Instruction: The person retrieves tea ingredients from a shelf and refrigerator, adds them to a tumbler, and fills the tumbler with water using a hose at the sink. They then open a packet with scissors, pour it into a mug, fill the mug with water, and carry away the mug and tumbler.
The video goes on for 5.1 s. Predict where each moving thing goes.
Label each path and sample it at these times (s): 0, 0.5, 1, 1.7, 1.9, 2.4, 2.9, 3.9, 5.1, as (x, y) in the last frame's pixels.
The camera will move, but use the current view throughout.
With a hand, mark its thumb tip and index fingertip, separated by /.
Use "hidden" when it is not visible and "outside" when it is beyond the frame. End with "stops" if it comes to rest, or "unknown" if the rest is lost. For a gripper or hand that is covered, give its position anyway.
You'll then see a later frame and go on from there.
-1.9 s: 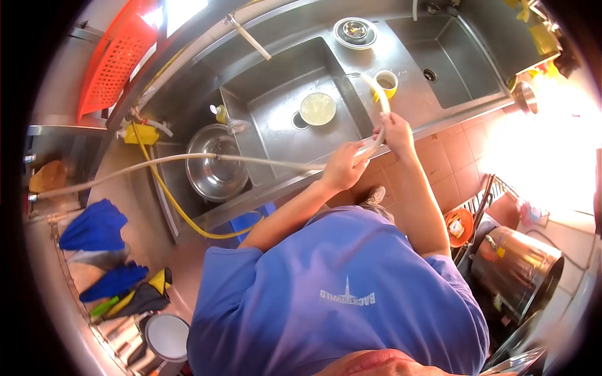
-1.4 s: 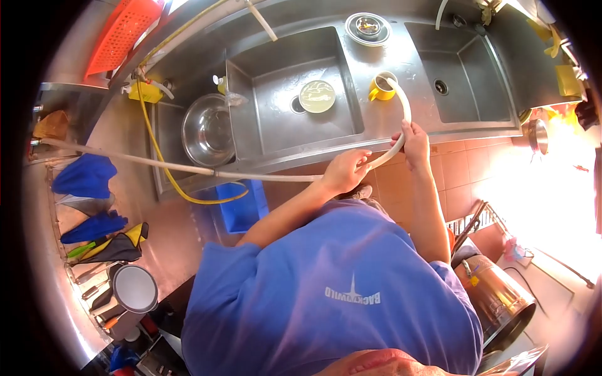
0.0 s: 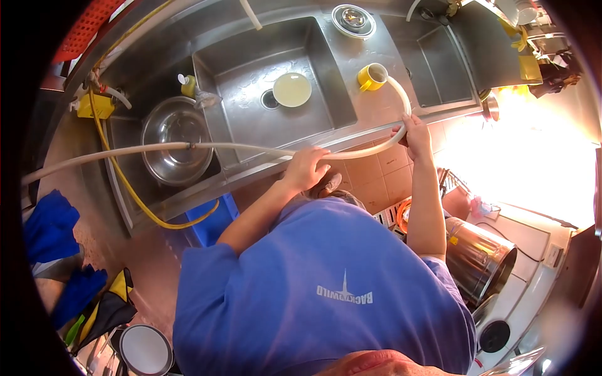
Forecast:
white water hose: (240, 147) (257, 165) (284, 156) (298, 167) (298, 162) (301, 156) (300, 160) (154, 176) (315, 155)
left hand: (327, 167)/(327, 153) (336, 163)/(339, 154) (345, 162)/(348, 157) (350, 162)/(353, 154) stops
right hand: (405, 114)/(398, 119) (409, 116)/(402, 120) (413, 118)/(405, 120) (415, 117)/(408, 118) (415, 117)/(408, 118) (415, 118)/(408, 120) (414, 118)/(408, 122) (361, 111)/(359, 109) (405, 156)/(402, 151)

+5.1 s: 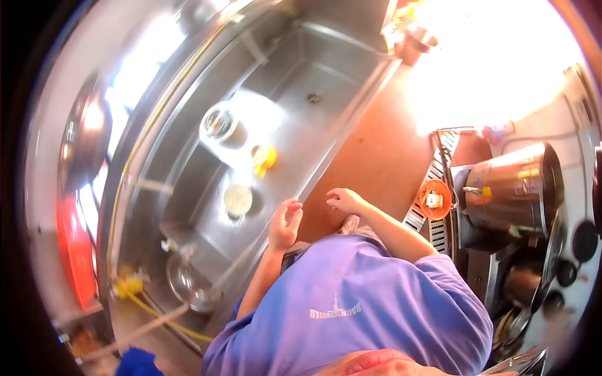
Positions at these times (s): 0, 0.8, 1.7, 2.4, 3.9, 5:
white water hose: (214, 285) (482, 1) hidden hidden hidden hidden
steel bucket: (415, 44) (415, 44) (420, 39) (444, 15) (304, 277) (282, 282)
left hand: (295, 211)/(293, 202) (439, 17)/(438, 16) outside outside (474, 238)/(472, 237) (374, 351)/(377, 348)
right hand: (328, 200)/(327, 194) (449, 85)/(448, 87) (423, 48)/(422, 48) (447, 14)/(448, 16) (307, 294)/(302, 293) (234, 274)/(228, 269)

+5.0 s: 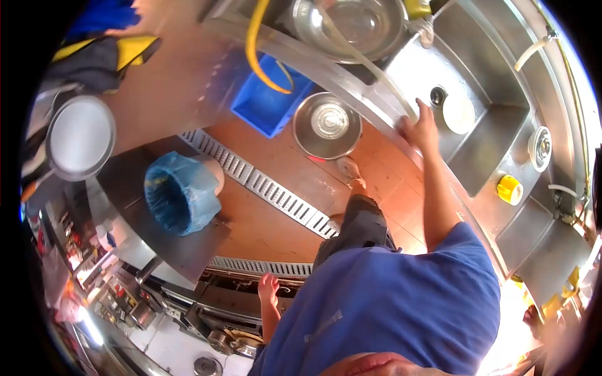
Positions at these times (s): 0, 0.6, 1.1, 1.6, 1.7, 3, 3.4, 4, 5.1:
white water hose: hidden (337, 36) (259, 72) (261, 40) stops
left hand: (270, 275)/(270, 274) (266, 275)/(268, 272) (275, 299)/(278, 298) (267, 282)/(267, 281) (251, 256)/(251, 253) unknown
right hand: (404, 116)/(410, 106) (286, 93)/(303, 79) (270, 154)/(276, 146) (340, 168)/(343, 162) (366, 184)/(368, 178) (288, 268)/(285, 269) (380, 242)/(375, 244) (357, 257)/(355, 255) (406, 271)/(405, 268)

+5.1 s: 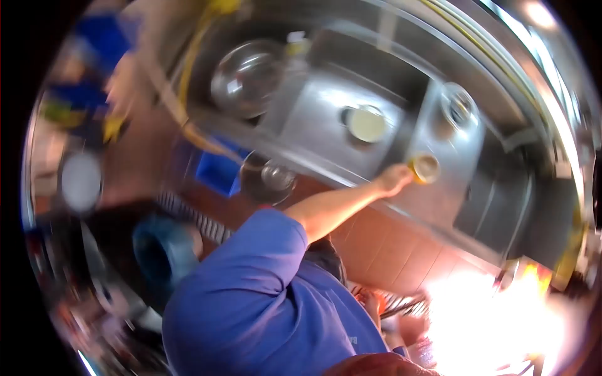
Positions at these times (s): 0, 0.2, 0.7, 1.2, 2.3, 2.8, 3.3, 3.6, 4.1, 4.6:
yellow mug: (424, 168) (367, 175) (162, 293) (159, 330) (148, 339) (140, 344) (128, 346) (120, 342) (111, 339) (103, 333)
dark metal tumbler: hidden hidden (136, 320) (136, 320) (136, 320) (130, 321) (112, 323) (107, 320) (92, 315) (88, 308)
left hand: (412, 175)/(410, 179) (349, 191)/(349, 188) (166, 303)/(168, 299) (164, 336)/(167, 333) (151, 344)/(153, 343) (143, 350)/(145, 350) (130, 350)/(132, 351) (123, 346)/(123, 345) (113, 342)/(113, 341) (105, 335)/(105, 335)
right hand: (365, 291)/(363, 289) (371, 268)/(370, 268) (279, 225)/(280, 226) (152, 265)/(153, 264) (141, 321)/(135, 312) (134, 322)/(130, 315) (115, 324)/(113, 317) (110, 322)/(108, 316) (94, 316)/(91, 312) (89, 308)/(87, 304)

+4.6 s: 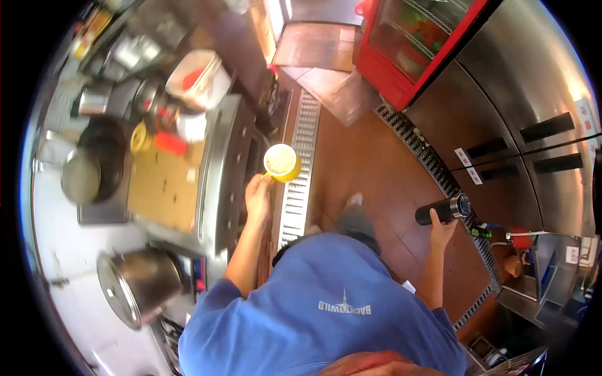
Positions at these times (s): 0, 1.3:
yellow mug: (282, 164) outside
dark metal tumbler: (442, 211) outside
left hand: (268, 178)/(269, 187) outside
right hand: (434, 211)/(452, 203) outside

